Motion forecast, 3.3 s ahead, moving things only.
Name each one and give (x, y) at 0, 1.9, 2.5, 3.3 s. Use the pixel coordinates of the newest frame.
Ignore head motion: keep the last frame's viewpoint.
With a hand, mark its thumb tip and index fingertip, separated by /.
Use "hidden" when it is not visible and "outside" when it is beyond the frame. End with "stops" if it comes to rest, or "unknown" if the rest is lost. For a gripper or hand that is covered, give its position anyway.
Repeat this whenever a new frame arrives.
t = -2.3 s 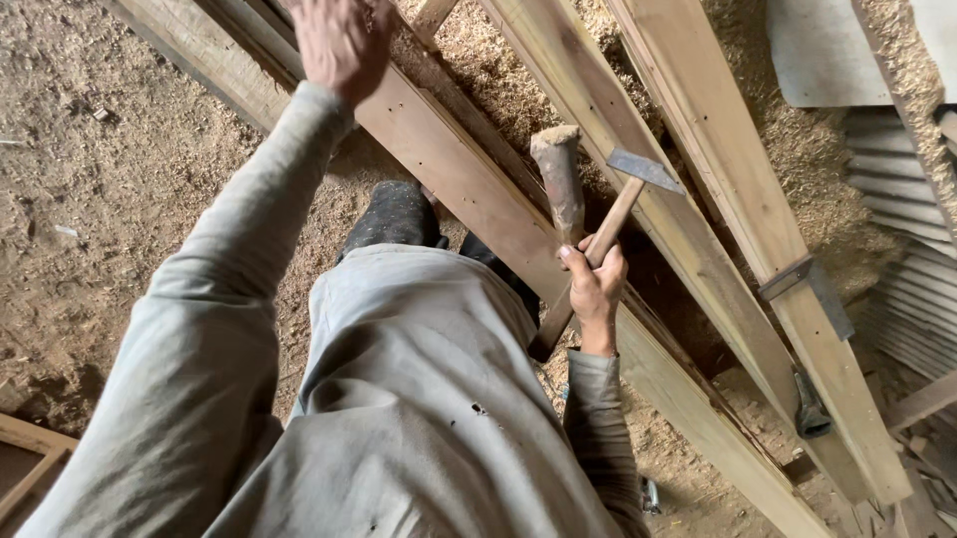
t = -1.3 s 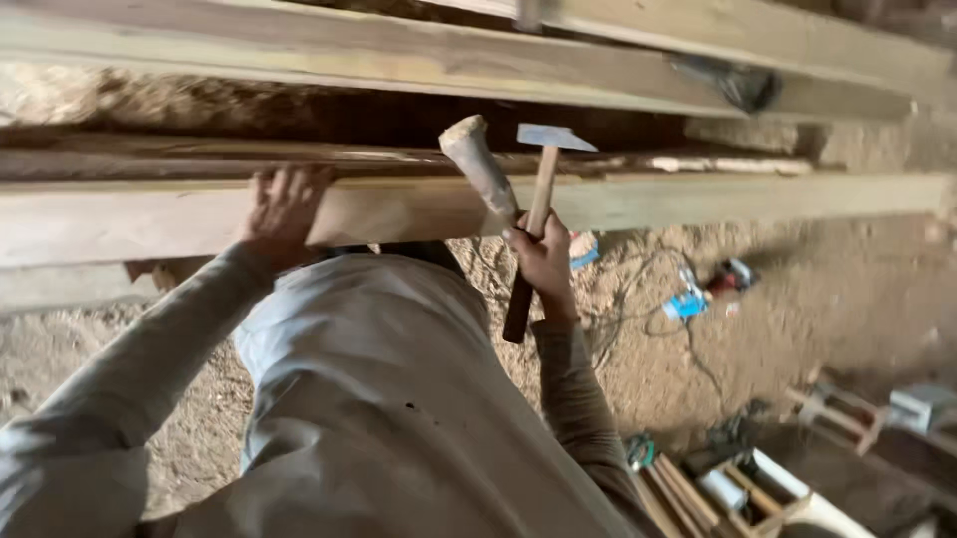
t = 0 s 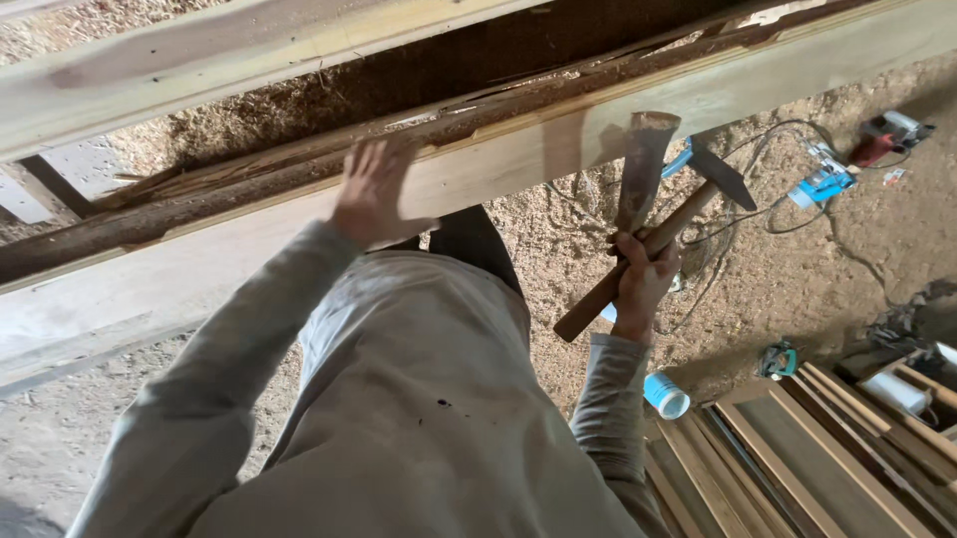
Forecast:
hammer with wooden handle: (665, 235) (631, 104) (645, 84) (653, 89)
chisel with thick wooden handle: (637, 194) (472, 16) (475, 83) (474, 86)
left hand: (435, 223)/(413, 142) outside (520, 64)/(482, 65) (518, 67)/(474, 46)
right hand: (618, 233)/(639, 237) (625, 134)/(630, 123) (637, 114)/(657, 113) (640, 119)/(659, 117)

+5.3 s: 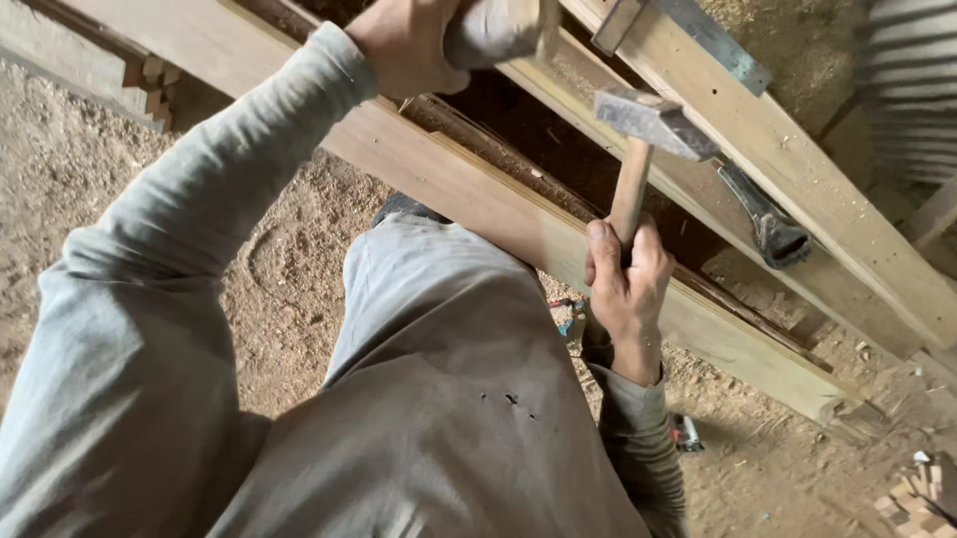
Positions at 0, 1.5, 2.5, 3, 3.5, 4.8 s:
hammer with wooden handle: (625, 209) (707, 407) (730, 496) (740, 494) (753, 490) outside
chisel with thick wooden handle: hidden (850, 290) (801, 389) (868, 421) outside (932, 474)
right hand: (600, 226)/(607, 242) (701, 399)/(688, 409) (723, 484)/(716, 489) (734, 483)/(728, 490) (747, 479)/(739, 484) outside

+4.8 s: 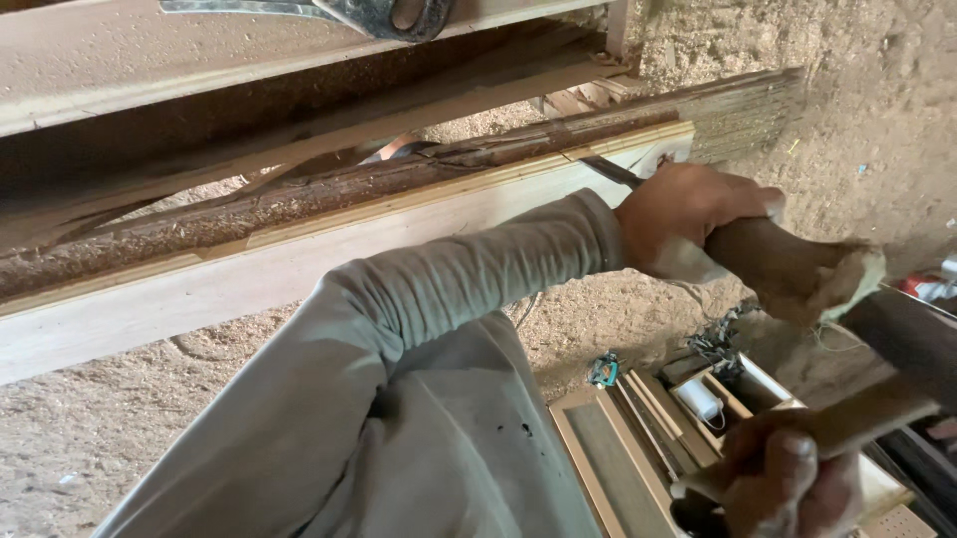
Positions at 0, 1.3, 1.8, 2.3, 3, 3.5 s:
hammer with wooden handle: (860, 418) (840, 390) (766, 366) (844, 401) (814, 353) (815, 390)
chisel with thick wooden handle: (725, 239) hidden hidden hidden (703, 175) (707, 149)
right hand: (803, 452)/(756, 449) (797, 408)/(753, 407) (746, 379)/(709, 386) (790, 398)/(802, 391) (771, 380)/(782, 391) (802, 402)/(771, 402)

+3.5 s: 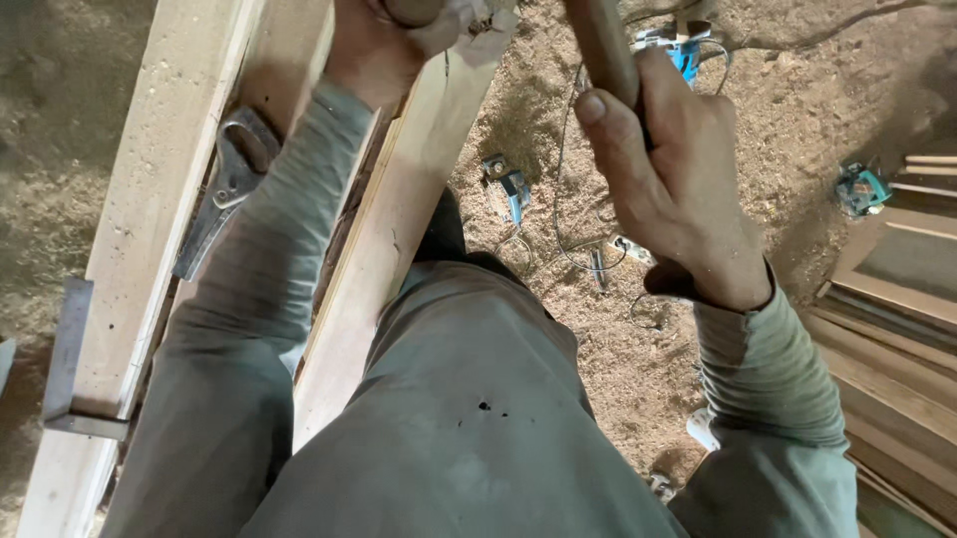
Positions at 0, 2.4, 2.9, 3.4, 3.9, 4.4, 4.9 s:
hammer with wooden handle: (613, 67) (528, 31) (526, 27) (540, 75) (538, 21) (529, 6) outside
chisel with thick wooden handle: (411, 9) hidden (362, 43) (409, 39) (417, 39) (411, 45) (415, 21)
right hand: (594, 97)/(619, 119) (445, 43)/(434, 49) (451, 28)/(441, 42) (496, 12)/(497, 13) (457, 27)/(447, 20) (452, 29)/(438, 29) (441, 14)/outside

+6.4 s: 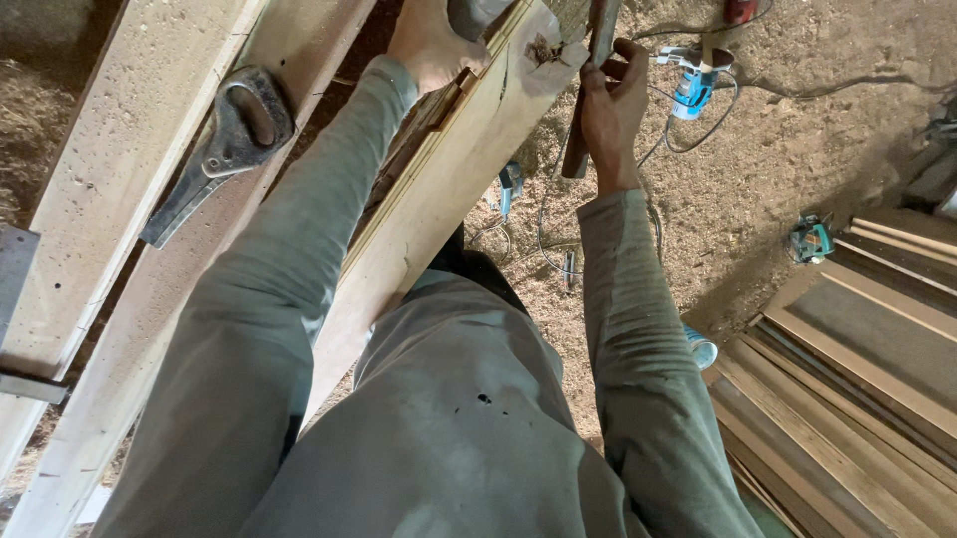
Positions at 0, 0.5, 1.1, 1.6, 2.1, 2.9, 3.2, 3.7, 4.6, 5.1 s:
hammer with wooden handle: (598, 52) (597, 49) (591, 25) (623, 0) outside outside stops
chisel with thick wooden handle: (467, 18) (474, 22) (473, 20) (478, 16) (476, 49) (470, 43) (486, 9) outside outside outside
long pale grooved plank with a knot: (336, 344) (336, 344) (336, 344) (336, 344) (336, 344) (336, 344) (336, 344) (336, 344) (284, 379) (258, 432)
left hand: (490, 56)/outside (501, 61)/outside (491, 65)/(482, 16) (506, 69)/(476, 23) (495, 39)/(489, 15) (501, 44)/(486, 23) (488, 62)/outside (486, 58)/outside (488, 62)/(478, 59) (220, 335)/(197, 364)
right hand: (593, 66)/(612, 42) (586, 71)/(600, 44) (559, 13)/(570, 3) (614, 9)/(624, 3) unknown

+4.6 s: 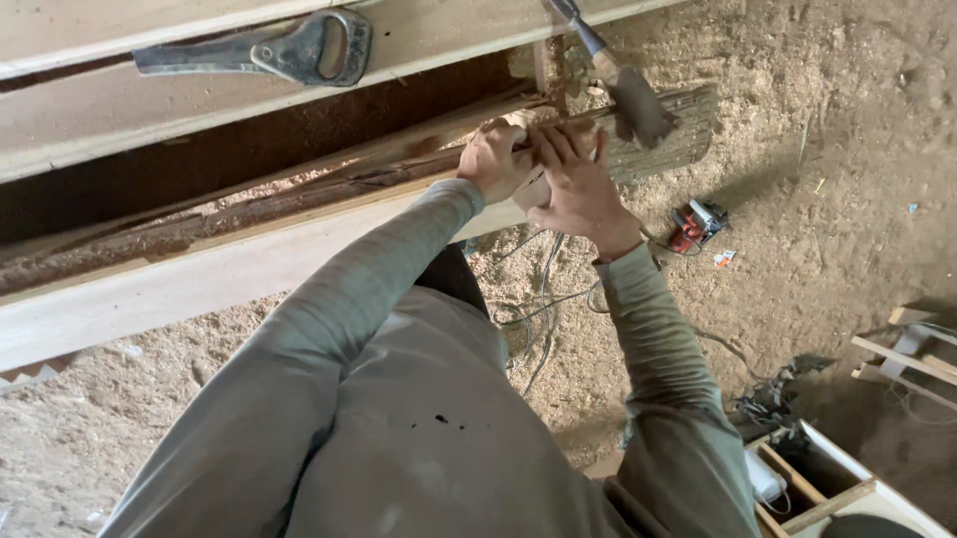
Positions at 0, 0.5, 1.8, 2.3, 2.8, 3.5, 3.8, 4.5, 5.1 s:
long pale grooved plank with a knot: (194, 281) (134, 310) (17, 359) (41, 305) (122, 285) (136, 270) stops
left hand: (532, 161)/(526, 153) (140, 199)/(92, 209) (5, 324)/(30, 339) (3, 300)/outside unknown
right hand: (531, 209)/(532, 131) (537, 212)/(531, 139) (601, 177)/(644, 141) (549, 166)/(590, 123) (534, 153)/(539, 126) (530, 167)/(525, 144) (530, 163)/(530, 149) stops

